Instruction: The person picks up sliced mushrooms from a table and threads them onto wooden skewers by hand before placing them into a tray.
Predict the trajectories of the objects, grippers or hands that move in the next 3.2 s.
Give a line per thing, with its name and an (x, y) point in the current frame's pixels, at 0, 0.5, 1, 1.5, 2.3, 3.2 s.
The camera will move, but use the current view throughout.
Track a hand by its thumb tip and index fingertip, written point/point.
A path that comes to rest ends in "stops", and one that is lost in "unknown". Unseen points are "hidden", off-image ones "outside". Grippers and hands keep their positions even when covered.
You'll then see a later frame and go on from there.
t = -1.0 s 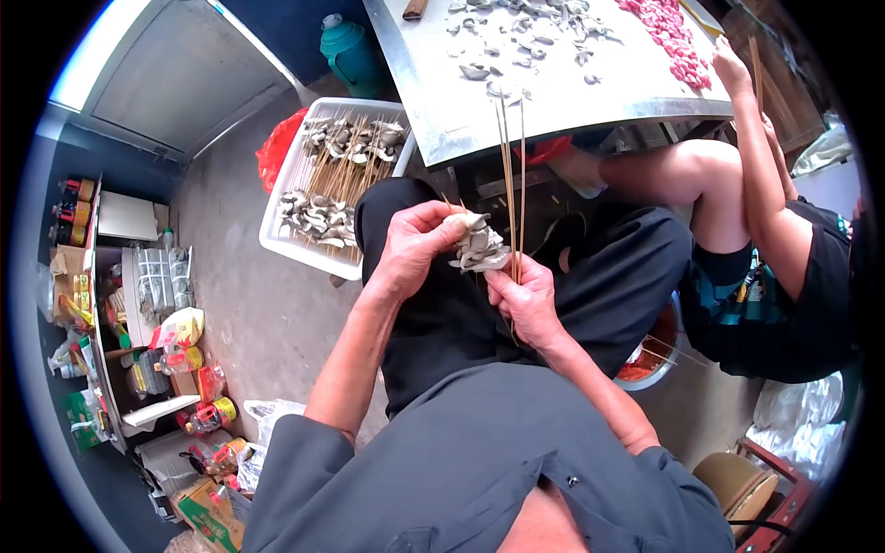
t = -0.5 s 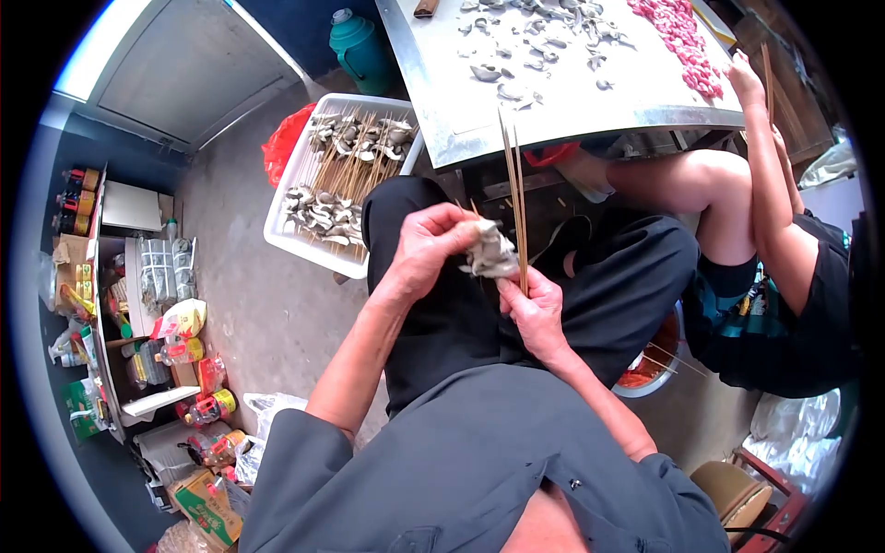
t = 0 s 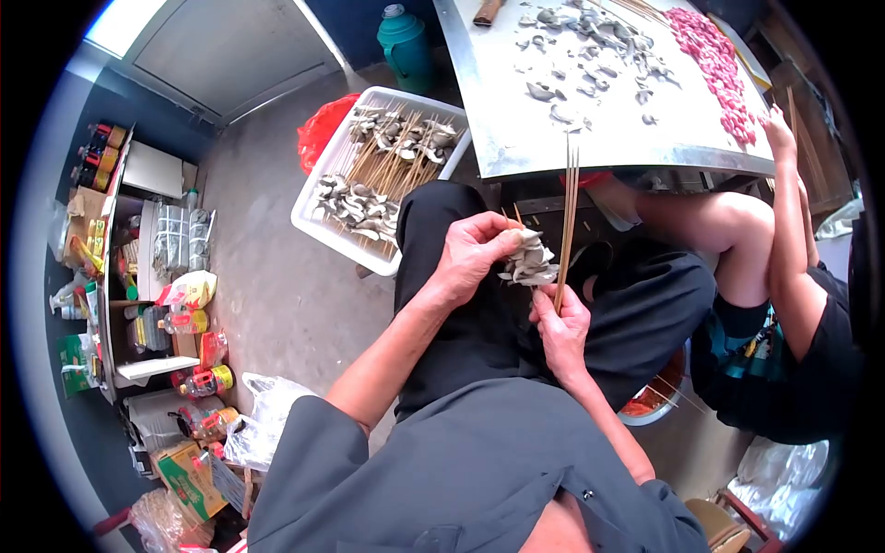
skewer threaded with mushroom slices: (530, 259) (531, 258) (527, 254) (521, 240) (351, 109) hidden
bunch of bare wooden skewers: (567, 238) (573, 233) (568, 231) (566, 218) (513, 226) (490, 233)
left hand: (519, 237)/(522, 232) (523, 237)/(528, 235) (516, 229)/(522, 227) (510, 224)/(516, 206) (353, 96)/(355, 92) (382, 141)/(366, 119)
right hand: (539, 293)/(537, 295) (537, 285)/(536, 286) (537, 287)/(534, 286) (530, 271)/(528, 271) (512, 285)/(507, 295) (519, 289)/(510, 300)

